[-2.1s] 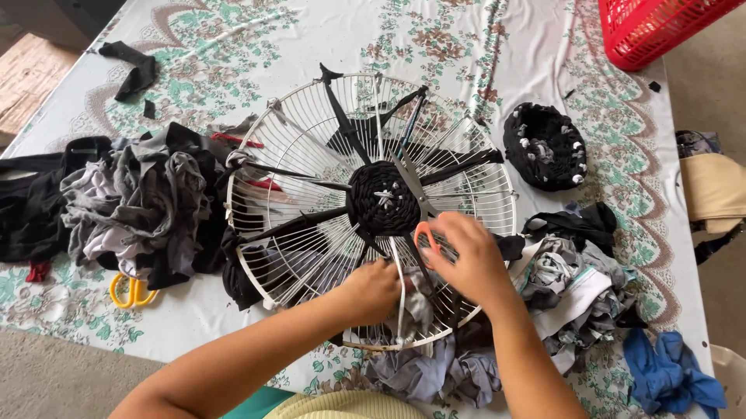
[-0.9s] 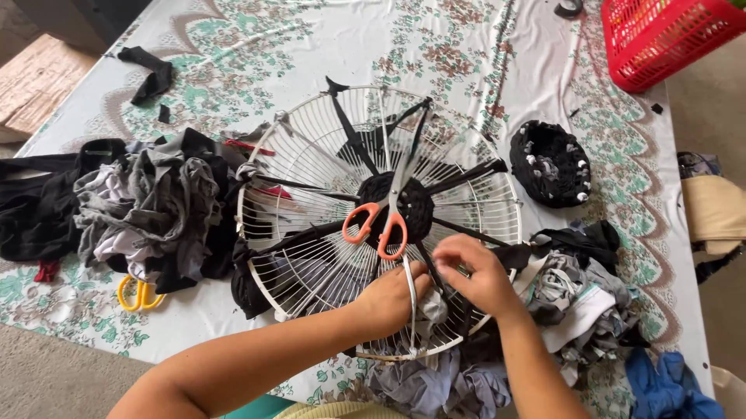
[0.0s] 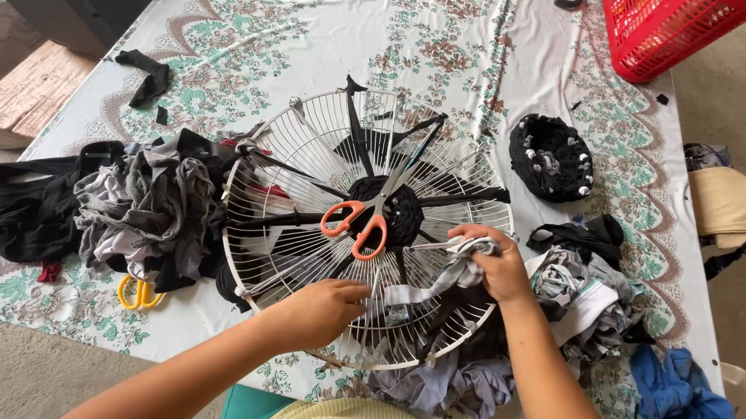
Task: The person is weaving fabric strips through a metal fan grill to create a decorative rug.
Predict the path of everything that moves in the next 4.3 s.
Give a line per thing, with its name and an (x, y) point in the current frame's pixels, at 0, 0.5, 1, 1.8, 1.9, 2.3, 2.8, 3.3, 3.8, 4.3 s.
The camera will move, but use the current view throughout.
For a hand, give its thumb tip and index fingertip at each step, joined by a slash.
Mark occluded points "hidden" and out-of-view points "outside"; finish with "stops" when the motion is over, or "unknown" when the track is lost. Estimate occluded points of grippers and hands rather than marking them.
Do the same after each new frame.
bunched light gray fabric strip: (464, 262) (455, 230) (452, 243) (428, 254) (430, 266) (433, 276) (424, 282) (432, 308) (435, 291) (429, 275)
black fabric strip: (441, 320) (441, 320) (441, 320) (455, 323) (463, 354) (415, 352) (394, 368) stops
left hand: (348, 315)/(363, 310) (435, 248)/(454, 192) (427, 270)/(430, 231) (434, 276)/(438, 256) (419, 285)/(426, 269) (410, 297)/(416, 284) (405, 279)/(409, 278) (429, 296)/(423, 292) (418, 278)/(418, 274) (411, 295)/(413, 277)
right hand: (465, 257)/(462, 241) (437, 254)/(465, 193) (474, 229)/(467, 217) (475, 315)/(464, 305) (471, 364)/(455, 354) (427, 346)/(413, 337) (448, 308)/(432, 301) (441, 260)/(422, 251) (456, 283)/(437, 247) (448, 280)/(427, 257)

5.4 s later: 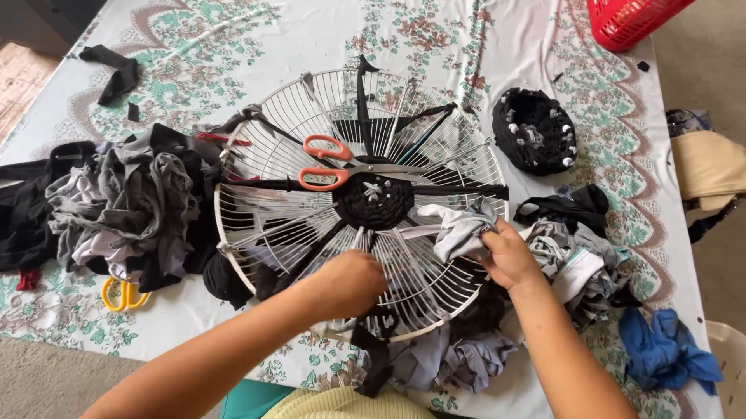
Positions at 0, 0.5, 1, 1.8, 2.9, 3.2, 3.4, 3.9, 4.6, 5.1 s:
orange-handled scissors: (347, 168) (347, 168) (347, 168) (347, 168) (347, 168) (347, 168) (347, 168) (347, 168) (383, 181) (373, 164)
white metal fan grill with weaving: (368, 200) (359, 207) stops
bunched light gray fabric strip: (463, 230) (447, 221) (444, 229) (402, 264) (420, 244) (459, 211) (421, 245) (432, 246) (418, 249) (426, 244)
left hand: (372, 293)/(368, 295) (372, 254)/(391, 172) (437, 243)/(459, 207) (400, 283)/(406, 239) (373, 265)/(381, 255) (372, 247)/(383, 231) (388, 290)/(390, 292) (339, 296)/(331, 303) (380, 180)/(380, 174) (377, 169)/(370, 167)
right hand: (477, 235)/(476, 215) (460, 222)/(466, 201) (422, 256)/(422, 250) (396, 290)/(392, 250) (420, 252)/(423, 243) (464, 215)/(466, 191) (419, 254)/(408, 236) (416, 248)/(432, 248) (419, 247)/(414, 242) (424, 247)/(415, 239)

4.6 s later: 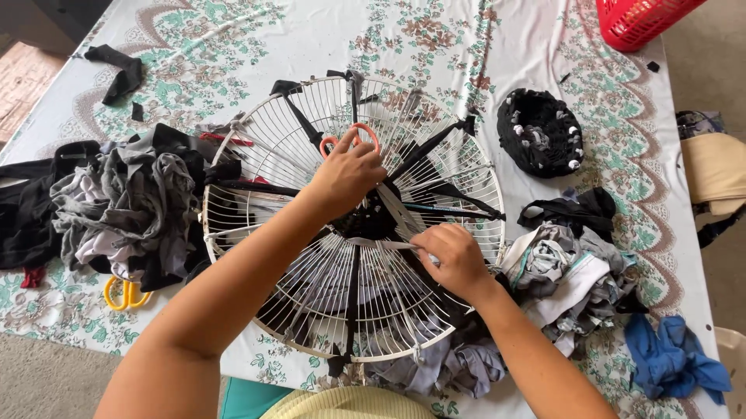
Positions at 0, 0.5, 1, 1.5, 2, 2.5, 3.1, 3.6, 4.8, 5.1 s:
orange-handled scissors: (379, 180) (367, 163) (311, 174) stops
bunched light gray fabric strip: (417, 248) (425, 243) (426, 240) (455, 232) (444, 239) (424, 248) (462, 159) (433, 199) (438, 223) (453, 200)
left hand: (377, 178)/(377, 173) (374, 168)/(367, 166) (390, 219)/(390, 195) (448, 254)/(453, 239) (424, 257)/(427, 250) (435, 253)/(425, 231) (391, 235)/(392, 226) (406, 213)/(407, 207) (474, 178)/(505, 153) (439, 293)/(432, 289)
right hand: (418, 246)/(413, 241) (423, 246)/(414, 238) (429, 260)/(419, 220) (455, 243)/(443, 220) (452, 234)/(449, 251) (437, 275)/(416, 245) (467, 157)/(477, 141) (445, 183)/(441, 174) (430, 226)/(429, 218) (446, 194)/(458, 179)

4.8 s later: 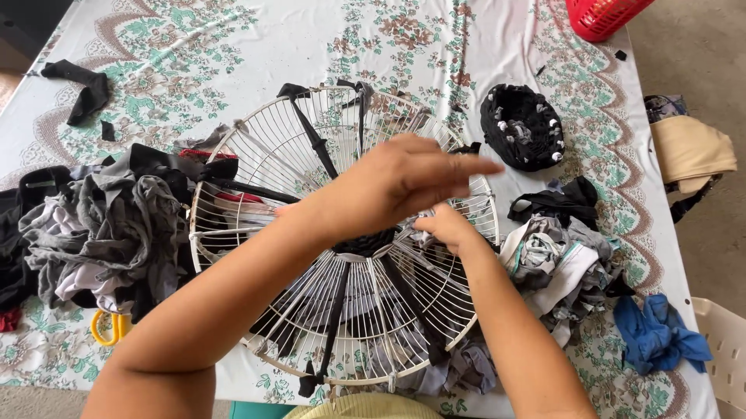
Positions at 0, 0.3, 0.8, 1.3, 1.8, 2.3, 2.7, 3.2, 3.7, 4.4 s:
bunched light gray fabric strip: (424, 226) (437, 200) (436, 194) (420, 175) (384, 143) (387, 166) (375, 174) (379, 204) (396, 217) (398, 219)
left hand: (465, 191)/(494, 166) (432, 300)/(425, 296) (421, 203)/(415, 184) (417, 171)/(419, 158) (381, 154)/(380, 125) (395, 168)/(387, 155) (361, 166)/(363, 161) (382, 208)/(386, 206) (393, 220)/(388, 215) (393, 218)/(386, 215)
right hand: (417, 229)/(416, 221) (431, 195)/(441, 179) (442, 208)/(439, 174) (432, 195)/(433, 174) (398, 225)/(401, 213) (404, 224)/(404, 216) (403, 221)/(402, 212) (395, 224)/(394, 215) (403, 224)/(402, 216) (408, 221)/(403, 215)

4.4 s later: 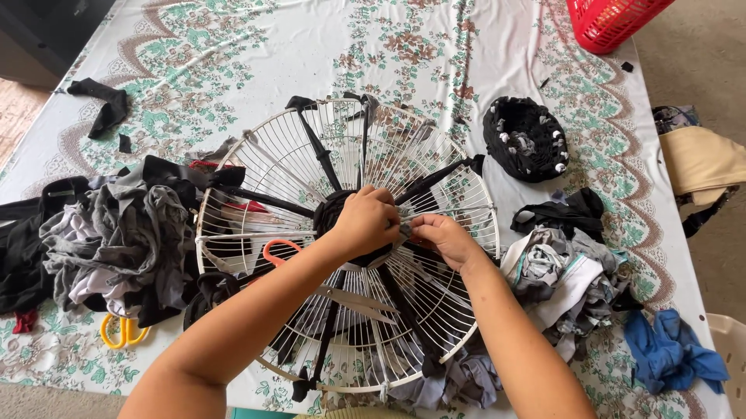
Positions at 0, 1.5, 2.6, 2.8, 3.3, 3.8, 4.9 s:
bunched light gray fabric strip: (403, 229) (400, 226) (401, 224) (400, 223) (401, 206) (387, 207) (400, 193)
left hand: (398, 228)/(391, 226) (397, 226)/(389, 226) (398, 232)/(397, 227) (397, 231)/(396, 226) (394, 203)/(390, 201) (379, 210)/(380, 198) (399, 196)/(391, 186)
right hand: (414, 231)/(409, 225) (406, 230)/(401, 224) (406, 233)/(406, 228) (407, 228)/(405, 225) (407, 233)/(405, 226) (416, 217)/(408, 204) (403, 232)/(412, 234)

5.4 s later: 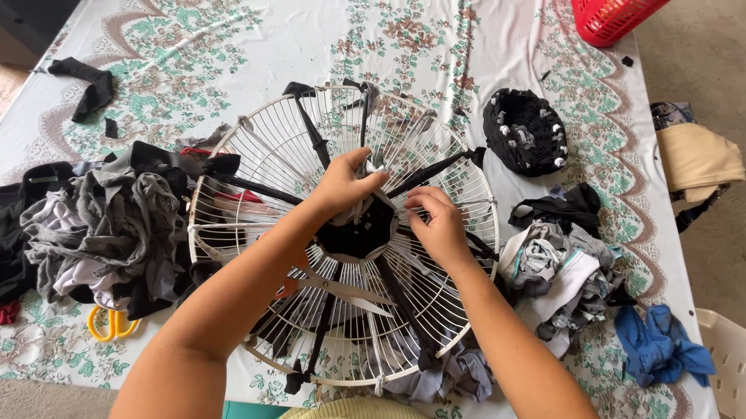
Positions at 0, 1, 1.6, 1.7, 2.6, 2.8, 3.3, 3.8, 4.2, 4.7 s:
bunched light gray fabric strip: (371, 169) (404, 164) (372, 162) (355, 160) (358, 189) (361, 198) (320, 151) (324, 160) (351, 142) (326, 160)
left hand: (386, 180)/(370, 176) (390, 160)/(393, 155) (368, 169)/(377, 147) (345, 169)/(357, 147) (347, 201)/(348, 185) (369, 214)/(359, 189) (330, 163)/(330, 138) (327, 136)/(318, 135) (292, 135)/(306, 145) (325, 171)/(318, 149)
right hand: (407, 214)/(405, 208) (404, 170)/(418, 153) (391, 172)/(401, 145) (402, 167)/(397, 154) (391, 242)/(396, 205) (390, 241)/(393, 211) (381, 216)/(380, 194) (326, 195)/(322, 134) (338, 153)/(349, 130) (331, 173)/(326, 150)

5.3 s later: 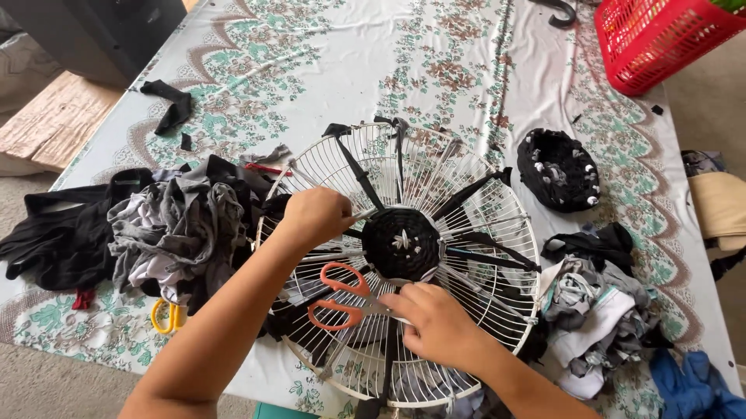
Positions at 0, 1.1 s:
orange-handled scissors: (364, 301) (426, 207)
bunched light gray fabric strip: (356, 216) (348, 264)
left hand: (352, 220)/(338, 223) (333, 263)/(360, 257)
right hand: (414, 323)/(385, 300) (459, 262)/(429, 244)

